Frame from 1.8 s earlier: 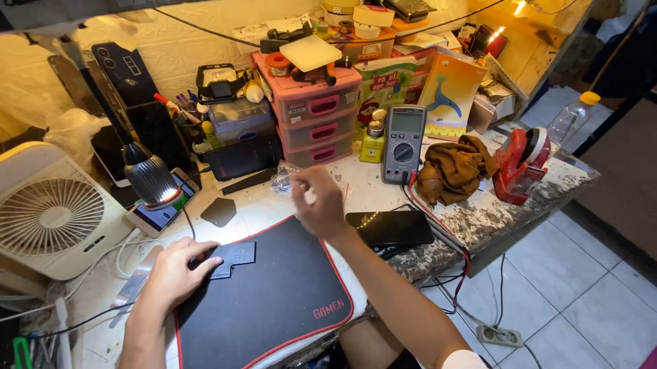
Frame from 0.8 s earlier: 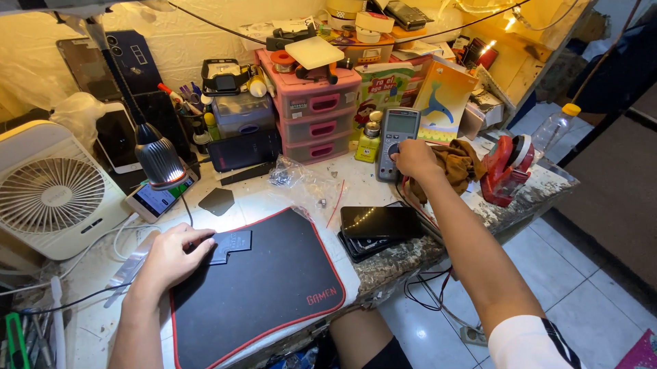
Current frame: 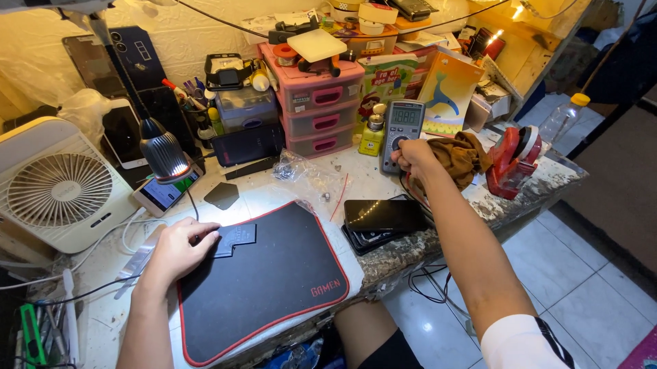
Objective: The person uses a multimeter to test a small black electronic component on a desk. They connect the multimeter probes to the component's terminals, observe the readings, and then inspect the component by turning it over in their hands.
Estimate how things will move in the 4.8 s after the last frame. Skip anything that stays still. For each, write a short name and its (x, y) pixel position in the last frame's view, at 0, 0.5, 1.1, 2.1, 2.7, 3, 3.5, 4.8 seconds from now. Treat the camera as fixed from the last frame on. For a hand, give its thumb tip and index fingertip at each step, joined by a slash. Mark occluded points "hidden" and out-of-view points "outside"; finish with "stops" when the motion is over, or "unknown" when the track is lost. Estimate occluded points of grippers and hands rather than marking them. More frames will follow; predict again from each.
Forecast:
multimeter probe with red lead: (438, 218) (438, 218) (438, 218) (438, 218) (435, 217) (434, 217) (430, 214) (216, 243)
multimeter probe with black lead: (434, 222) (434, 222) (434, 222) (434, 222) (431, 221) (430, 221) (425, 216) (222, 220)
left hand: (212, 234)/(217, 225) (212, 234)/(217, 224) (211, 230)/(216, 224) (211, 233)/(215, 225) (209, 233)/(212, 223) (209, 234)/(211, 224) (213, 232)/(212, 225) (196, 226)/(196, 219)
right hand: (402, 142)/(397, 151) (396, 167)/(398, 179) (429, 191)/(430, 195) (398, 146)/(399, 156) (428, 217)/(426, 209) (436, 231)/(436, 219) (432, 228)/(445, 238) (227, 232)/(223, 217)

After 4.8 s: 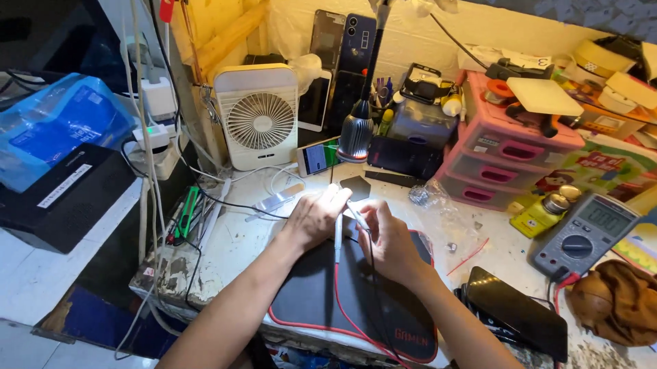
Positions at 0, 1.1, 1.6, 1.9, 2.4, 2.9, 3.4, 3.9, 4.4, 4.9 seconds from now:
black L-shaped phone battery: (345, 229) (345, 229) (345, 229) (345, 229) (349, 227) (355, 230) (360, 225) (357, 215) stops
multimeter probe with black lead: (358, 217) (389, 237) (388, 239) (387, 238) (380, 243) (379, 236) (396, 226) (400, 229) stops
left hand: (335, 208)/(338, 203) (345, 235)/(338, 223) (347, 231)/(340, 223) (345, 227)/(338, 220) (346, 230)/(340, 216) (355, 226)/(348, 212) (362, 240)/(350, 216) (368, 234)/(356, 217) (358, 224)/(341, 202) (358, 228)/(341, 205)
right hand: (358, 230)/(362, 215) (370, 226)/(370, 233) (372, 229)/(369, 238) (369, 227)/(364, 232) (374, 236)/(371, 222) (373, 222)/(377, 225) (385, 206)/(382, 224) (381, 208)/(372, 226) (373, 215)/(378, 240) (373, 219)/(378, 243)

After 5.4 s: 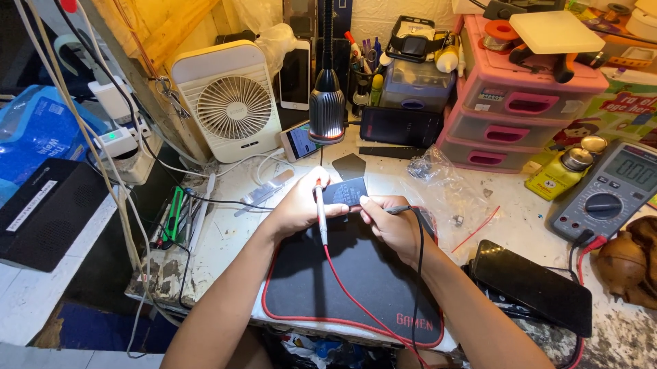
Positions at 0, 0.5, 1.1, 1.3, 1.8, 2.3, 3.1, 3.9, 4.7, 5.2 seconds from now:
black L-shaped phone battery: (344, 193) (344, 194) (344, 201) (353, 219) (346, 219) (353, 218) stops
multimeter probe with red lead: (320, 212) (322, 212) (319, 214) (328, 232) (309, 218) (295, 204) (317, 217) stops
multimeter probe with black lead: (396, 209) (396, 208) (408, 201) (415, 205) (398, 213) (392, 226) (399, 220) stops
left hand: (347, 210)/(325, 188) (345, 211)/(325, 190) (341, 214)/(323, 193) (347, 231)/(332, 206) (337, 193)/(344, 179) (335, 189)/(329, 210) (348, 232)/(341, 231) stops
right hand: (359, 198)/(365, 223) (358, 196)/(360, 220) (389, 178)/(380, 196) (395, 179)/(380, 187) (369, 206)/(366, 223) (363, 226)/(362, 233) (366, 224)/(363, 230) (359, 222)/(357, 229) stops

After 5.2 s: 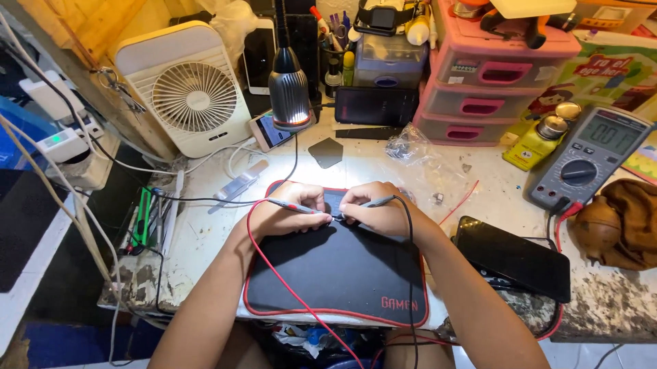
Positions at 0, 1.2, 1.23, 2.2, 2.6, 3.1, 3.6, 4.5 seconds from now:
multimeter probe with red lead: (293, 206) (290, 208) (290, 208) (296, 206) (295, 207) (288, 208) (266, 200) (325, 201)
multimeter probe with black lead: (374, 202) (369, 204) (369, 204) (375, 201) (374, 202) (367, 204) (366, 203) (337, 201)
left hand: (327, 220)/(321, 220) (329, 220)/(324, 220) (329, 220)/(324, 220) (325, 221)/(320, 219) (325, 222)/(318, 220) (328, 221)/(324, 222) (319, 182)/(318, 186) (319, 185)/(332, 166)
right hand: (337, 208)/(337, 214) (346, 212)/(347, 217) (346, 212)/(347, 218) (338, 208)/(335, 215) (337, 209)/(335, 216) (344, 211)/(344, 216) (352, 190)/(353, 196) (330, 210)/(324, 189)

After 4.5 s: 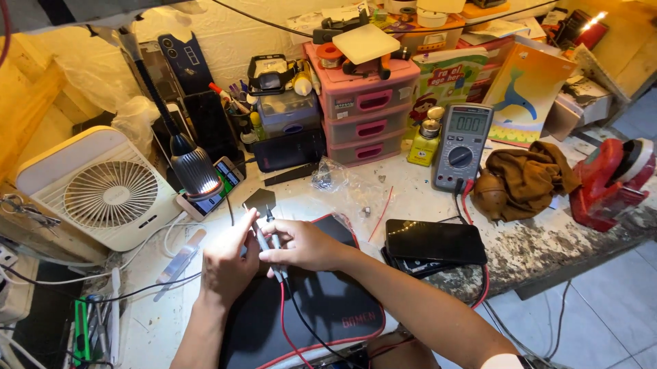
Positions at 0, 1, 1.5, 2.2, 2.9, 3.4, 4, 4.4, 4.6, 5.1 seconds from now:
multimeter probe with red lead: (265, 248) hidden hidden hidden hidden (493, 168) stops
multimeter probe with black lead: (276, 244) hidden hidden hidden hidden (496, 178) stops
left hand: (252, 236)/(257, 216) (242, 235)/(240, 211) (246, 234)/(243, 211) (243, 237)/(245, 219) (242, 235)/(244, 224) (242, 240)/(244, 240) (248, 242)/(251, 241) (246, 242)/(250, 240) (245, 243)/(250, 240) (259, 251)/(254, 237)
right hand: (264, 256)/(255, 238) (503, 159)/(508, 131) (478, 167)/(459, 144) (464, 163)/(458, 143) (459, 158)/(459, 152) (290, 223)/(288, 220) (453, 151)/(460, 175) (450, 157)/(459, 172) (450, 159)/(460, 170) (440, 153)/(456, 169)

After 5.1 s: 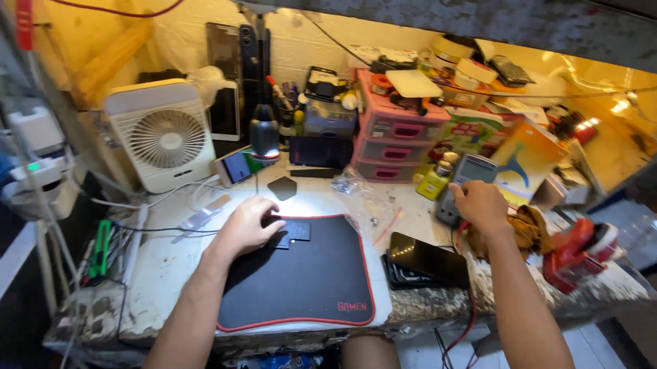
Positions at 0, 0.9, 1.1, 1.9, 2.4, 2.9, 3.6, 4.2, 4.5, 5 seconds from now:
black L-shaped phone battery: (289, 234) (283, 228) (283, 214) (283, 198) (284, 197) (266, 205) (264, 209) (262, 208) (263, 207) (270, 196)
left hand: (282, 223)/(280, 211) (277, 227)/(280, 192) (264, 199)/(265, 189) (253, 181)/(265, 187) (270, 190)/(269, 186) (258, 188)/(257, 191) (265, 196)/(266, 191) (264, 197)/(265, 192) (261, 197)/(267, 192) (258, 199)/(265, 192)
right hand: (451, 186)/(460, 204) (298, 237)/(287, 207) (291, 225)/(293, 220) (289, 199)/(287, 195) (277, 208)/(282, 206) (280, 216)/(276, 212) (281, 212)/(272, 213) (281, 215)/(276, 218) (280, 214)/(276, 216) (302, 199)/(291, 190)

